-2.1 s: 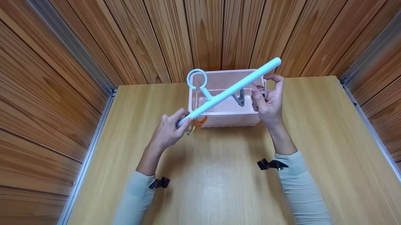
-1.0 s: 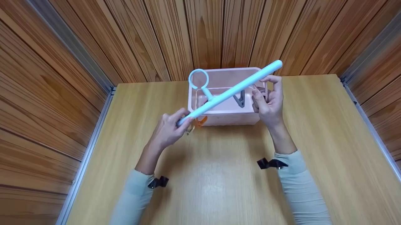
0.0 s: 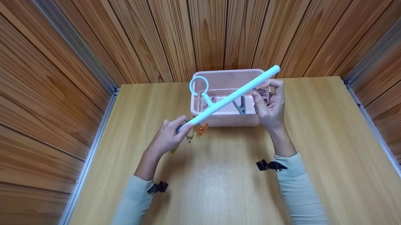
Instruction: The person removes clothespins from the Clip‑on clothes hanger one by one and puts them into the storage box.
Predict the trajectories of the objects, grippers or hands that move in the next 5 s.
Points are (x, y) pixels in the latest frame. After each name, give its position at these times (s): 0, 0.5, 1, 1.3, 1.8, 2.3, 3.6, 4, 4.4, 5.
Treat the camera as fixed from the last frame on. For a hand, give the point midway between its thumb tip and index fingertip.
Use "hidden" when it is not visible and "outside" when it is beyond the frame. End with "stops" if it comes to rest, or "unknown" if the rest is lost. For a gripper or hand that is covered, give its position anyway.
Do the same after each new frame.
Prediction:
light blue clip-on clothes hanger: hidden (229, 100) (230, 99) (228, 102) (227, 102) (233, 107) (215, 84) stops
pink clothespin: hidden (267, 97) (268, 97) (267, 98) (268, 101) hidden (271, 88) (271, 79) (265, 77) (258, 79)
gray-blue clothespin: hidden (241, 104) (241, 102) (242, 109) (240, 108) (245, 111) (230, 92) stops

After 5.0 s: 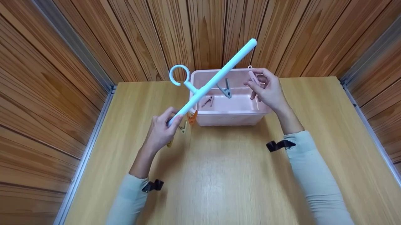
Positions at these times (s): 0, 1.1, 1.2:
pink clothespin: (255, 79) (242, 101) (242, 101)
right hand: (251, 78) (245, 87) (245, 87)

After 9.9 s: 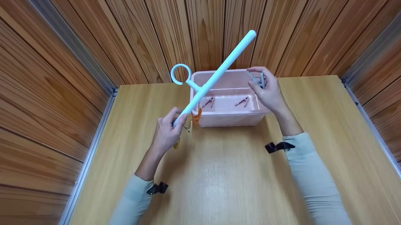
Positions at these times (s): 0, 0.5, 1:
gray-blue clothespin: hidden (251, 83) (240, 88)

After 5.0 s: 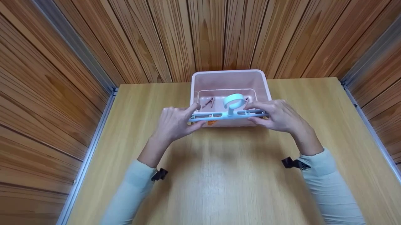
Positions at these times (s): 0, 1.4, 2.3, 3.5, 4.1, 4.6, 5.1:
light blue clip-on clothes hanger: (229, 115) (227, 107) (225, 105) (227, 107) (228, 107) (226, 107) (235, 97)
left hand: (205, 116) (195, 111) (197, 108) (196, 109) (197, 108) (196, 107) (194, 118)
right hand: (250, 116) (259, 110) (257, 111) (259, 113) stops

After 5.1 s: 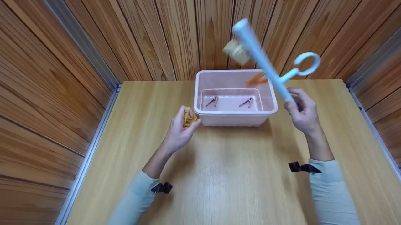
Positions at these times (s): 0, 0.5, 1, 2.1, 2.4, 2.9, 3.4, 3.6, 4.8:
light blue clip-on clothes hanger: (240, 97) (249, 86) (253, 84) (263, 78) (269, 76) (267, 78) (263, 82) (261, 84) (248, 90)
yellow clothespin: (189, 119) (190, 105) (196, 94) (206, 82) (214, 83) (235, 106) stops
left hand: (198, 117) (202, 105) (206, 95) (214, 85) (216, 85) (214, 82) (215, 82) (216, 83) (225, 87)

